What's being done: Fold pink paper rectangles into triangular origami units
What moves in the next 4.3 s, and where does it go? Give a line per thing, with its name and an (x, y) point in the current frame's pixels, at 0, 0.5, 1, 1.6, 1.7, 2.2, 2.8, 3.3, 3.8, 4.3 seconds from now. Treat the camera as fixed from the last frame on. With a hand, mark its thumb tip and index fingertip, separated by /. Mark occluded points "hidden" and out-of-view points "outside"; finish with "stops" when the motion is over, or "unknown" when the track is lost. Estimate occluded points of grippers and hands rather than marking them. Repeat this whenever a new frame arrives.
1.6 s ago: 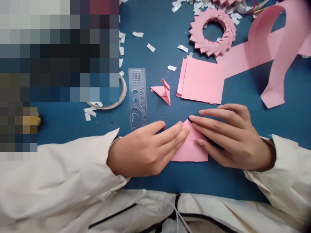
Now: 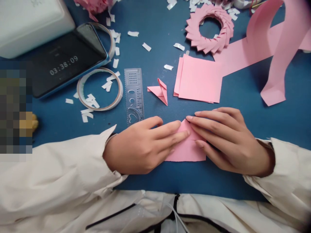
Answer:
left hand: (173, 151)/(179, 142) (172, 151)/(177, 144) (174, 152)/(175, 146) (175, 150)/(181, 141) (175, 149)/(183, 139) (173, 148)/(183, 136) (173, 152)/(184, 138) (174, 153)/(183, 139) (174, 153)/(184, 138) (172, 147)/(181, 138)
right hand: (199, 141)/(190, 130) (198, 138)/(190, 130) (195, 146)/(184, 122) (200, 138)/(187, 127) (200, 137)/(186, 128) (201, 139)/(186, 125) (200, 145)/(187, 126) (197, 151)/(184, 128) (196, 152)/(185, 126) (194, 150)/(185, 125)

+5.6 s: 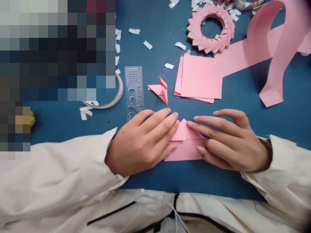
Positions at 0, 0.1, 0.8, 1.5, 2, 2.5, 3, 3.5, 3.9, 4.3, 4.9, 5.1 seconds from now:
pink paper sheet with a pointed triangular fold: (185, 142) (185, 142) (185, 141) (185, 143) (185, 144) (187, 141) (187, 141) (187, 146) stops
left hand: (175, 145)/(180, 125) (176, 144)/(182, 127) (175, 141)/(184, 128) (179, 167)/(182, 142) (178, 160)/(183, 140) (174, 160)/(179, 145) (181, 165)/(183, 150) (181, 174)/(188, 152) (182, 174)/(187, 153) (181, 165)/(185, 152) (180, 145)/(191, 128) (180, 145)/(186, 129)
right hand: (198, 147)/(212, 151) (197, 147)/(209, 149) (194, 147)/(202, 146) (195, 148)/(190, 136) (195, 148)/(191, 138) (193, 156)/(193, 136) (197, 153)/(204, 152) (197, 158)/(194, 148) (195, 159)/(188, 143) (192, 160)/(187, 143) stops

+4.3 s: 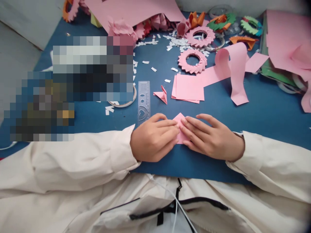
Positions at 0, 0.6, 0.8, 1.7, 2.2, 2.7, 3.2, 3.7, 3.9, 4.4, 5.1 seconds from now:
pink paper sheet with a pointed triangular fold: (180, 130) (180, 131) (180, 130) (180, 130) (180, 123) stops
left hand: (177, 138)/(180, 133) (176, 128)/(183, 118) (176, 126)/(180, 118) (173, 135)/(167, 135) (173, 131)/(171, 130) (167, 132)/(176, 130) (170, 140)/(176, 131) (172, 141)/(178, 132) (173, 141)/(179, 131) (173, 139)/(181, 130) (174, 140)/(181, 129)
right hand: (185, 141)/(181, 127) (185, 143)/(181, 127) (185, 142)/(181, 128) (186, 143)/(183, 129) (189, 129)/(195, 131) (189, 128)/(187, 124) (187, 134)/(185, 127) (187, 133)/(184, 129) (186, 133)/(183, 128) (185, 133)/(182, 125) (184, 131)/(183, 122)

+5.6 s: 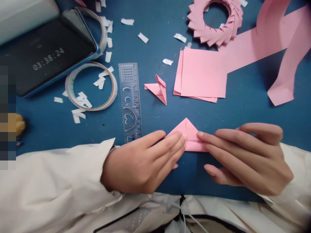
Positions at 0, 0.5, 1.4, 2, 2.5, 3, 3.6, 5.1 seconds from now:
left hand: (176, 165)/(186, 149) (176, 164)/(187, 148) (176, 164)/(187, 148) (176, 164)/(187, 148) (176, 164)/(186, 149) (176, 164)/(186, 149) (176, 165)/(186, 148) (179, 154)/(184, 130)
right hand: (206, 161)/(209, 151) (213, 165)/(215, 160) (197, 148)/(197, 130) (191, 159)/(190, 121) (225, 174)/(208, 147) unknown

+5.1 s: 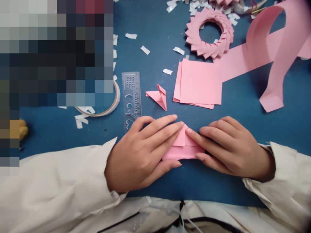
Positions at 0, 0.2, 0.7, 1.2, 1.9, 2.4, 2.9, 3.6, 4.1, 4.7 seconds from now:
left hand: (179, 158)/(183, 135) (177, 156)/(185, 136) (169, 145)/(183, 136) (172, 142)/(181, 135) (174, 147)/(182, 139) (173, 164)/(183, 152) (174, 170)/(181, 150) (177, 212)/(181, 151) (182, 208)/(182, 152) (183, 211)/(182, 152)
right hand: (196, 155)/(190, 133) (196, 154)/(189, 133) (196, 152)/(189, 133) (196, 152)/(189, 133) (197, 149)/(201, 149) (197, 148)/(201, 147) (198, 149)/(201, 149) (198, 154)/(196, 150) (197, 158)/(194, 152) (195, 155)/(192, 146)

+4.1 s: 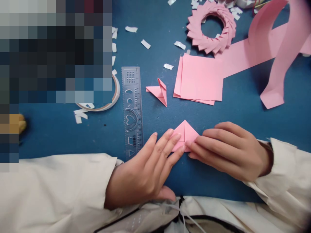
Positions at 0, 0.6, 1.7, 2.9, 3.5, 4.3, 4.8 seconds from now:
left hand: (182, 202)/(183, 147) (183, 205)/(182, 148) (181, 207)/(181, 147) (166, 171)/(169, 152) (163, 165)/(168, 153) (172, 156)/(168, 152) (173, 156)/(167, 154)
right hand: (197, 154)/(194, 147) (195, 150)/(192, 141) (196, 152)/(196, 149) (199, 173)/(212, 168) (198, 154)/(200, 153) (195, 154)/(194, 144) (194, 151)/(195, 144)

